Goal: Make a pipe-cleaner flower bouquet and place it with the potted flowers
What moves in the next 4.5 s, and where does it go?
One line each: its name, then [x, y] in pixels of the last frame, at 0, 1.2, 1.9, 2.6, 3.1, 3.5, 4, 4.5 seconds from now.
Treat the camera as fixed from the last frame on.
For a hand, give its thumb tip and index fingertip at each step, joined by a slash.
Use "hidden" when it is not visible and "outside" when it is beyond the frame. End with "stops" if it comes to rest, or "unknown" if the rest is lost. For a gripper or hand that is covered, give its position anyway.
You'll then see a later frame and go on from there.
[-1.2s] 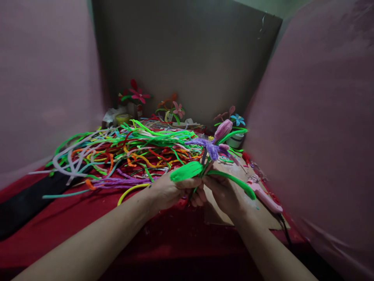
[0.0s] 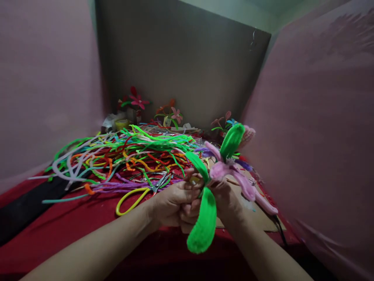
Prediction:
pink and purple pipe-cleaner bouquet: [215, 172] [211, 157] [205, 153] [210, 153] [207, 150] [203, 149] [200, 146] [197, 143]
left hand: [204, 195]/[191, 205] [195, 182]/[198, 188] [195, 174]/[190, 187] [198, 176]/[191, 184] [196, 172]/[192, 183] [195, 168]/[192, 183] [196, 169]/[195, 180] [192, 172]/[188, 173]
right hand: [199, 184]/[199, 183] [198, 173]/[196, 169] [195, 174]/[191, 170] [197, 174]/[193, 171] [196, 171]/[199, 184] [193, 165]/[191, 178] [190, 166]/[191, 177] [188, 162]/[182, 159]

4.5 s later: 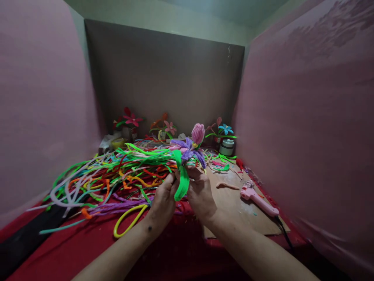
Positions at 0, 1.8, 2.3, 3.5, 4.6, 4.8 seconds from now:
left hand: [185, 183]/[182, 185] [181, 188]/[179, 195] [181, 179]/[178, 189] [185, 182]/[186, 186] [186, 183]/[188, 194] [188, 185]/[186, 188]
right hand: [179, 175]/[173, 173] [179, 182]/[175, 181] [177, 178]/[174, 181] unknown

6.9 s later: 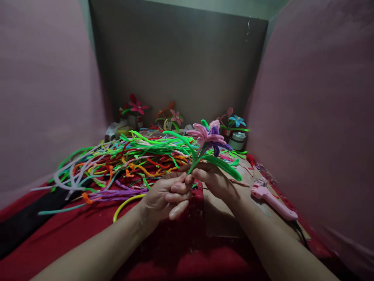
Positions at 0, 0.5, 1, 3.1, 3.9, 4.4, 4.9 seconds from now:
pink and purple pipe-cleaner bouquet: [203, 148] [207, 150] [216, 161] [192, 164] stops
scissors with red and yellow handles: [133, 201] [133, 201] [133, 201] [139, 217] [176, 212] [172, 207] [144, 204]
yellow tape roll with white core: hidden hidden [216, 194] [198, 187] [201, 188] [203, 188] [205, 188]
left hand: [189, 180]/[189, 183] [198, 181]/[200, 194] [203, 183]/[203, 191] [149, 228]/[150, 229] [182, 226]/[185, 231] [185, 219]/[177, 223] [143, 207]/[146, 201]
right hand: [190, 173]/[185, 180] [200, 173]/[194, 180] [208, 181]/[206, 193] [193, 177]/[188, 188] [194, 183]/[193, 193] [192, 188]/[195, 197] [198, 181]/[190, 187]

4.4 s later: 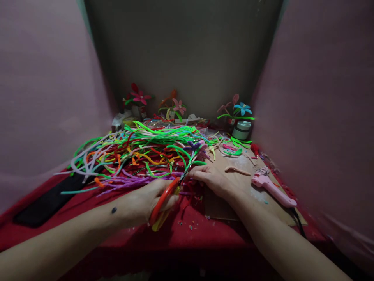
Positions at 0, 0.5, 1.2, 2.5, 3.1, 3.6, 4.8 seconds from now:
pink and purple pipe-cleaner bouquet: [194, 152] [194, 152] [194, 152] [193, 157] [190, 140] [198, 133] [193, 136]
scissors with red and yellow handles: [171, 191] [148, 188] [134, 189] stops
yellow tape roll with white core: [202, 176] [204, 176] [203, 175] hidden [234, 188] stops
left hand: [184, 202]/[176, 205] [148, 191]/[150, 186] [196, 168]/[195, 165] [186, 176]/[180, 179] [186, 165]/[186, 169] [181, 154]/[179, 157] [186, 124]/[184, 127]
right hand: [191, 175]/[194, 183] [198, 169]/[190, 174] [204, 155]/[192, 170] [218, 191]/[217, 184] [186, 165]/[179, 164] [187, 152]/[182, 158] [191, 156]/[190, 172]

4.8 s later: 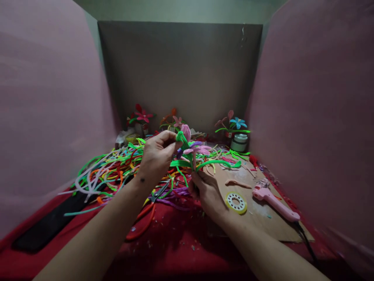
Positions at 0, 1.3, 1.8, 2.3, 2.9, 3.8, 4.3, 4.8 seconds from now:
pink and purple pipe-cleaner bouquet: [193, 151] [195, 150] [200, 161] [198, 150] [194, 156] [196, 159] [192, 157] [192, 157]
left hand: [186, 143]/[185, 145] [200, 161]/[197, 161] [197, 173]/[201, 172] [180, 157]/[182, 156] [194, 165]/[190, 160] [190, 166]/[189, 167] [194, 164]/[187, 172] [192, 162]/[189, 172]
right hand: [192, 172]/[191, 187] [197, 168]/[196, 185] [198, 170]/[197, 184] [195, 172]/[199, 176] [191, 175]/[193, 183] [194, 172]/[195, 175] [192, 176]/[197, 187] [191, 178]/[194, 183]

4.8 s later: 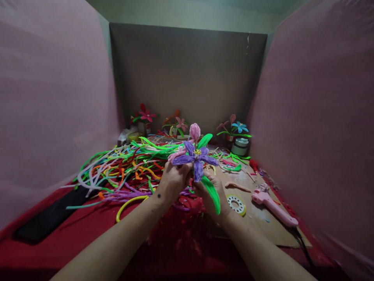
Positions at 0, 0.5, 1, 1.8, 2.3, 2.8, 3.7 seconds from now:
pink and purple pipe-cleaner bouquet: [195, 158] [198, 158] [207, 153] [204, 147] [210, 145] [204, 148] [202, 153]
left hand: [195, 163]/[191, 172] [197, 160]/[192, 162] [199, 159]/[200, 163] [209, 171]/[204, 158] [213, 168]/[211, 166] [209, 167]/[208, 169] [207, 172]/[206, 173]
right hand: [193, 178]/[196, 183] [199, 175]/[202, 178] [208, 171]/[210, 172] [212, 165]/[214, 165] [213, 163]/[216, 161] [202, 168]/[200, 173] [197, 172]/[192, 175]

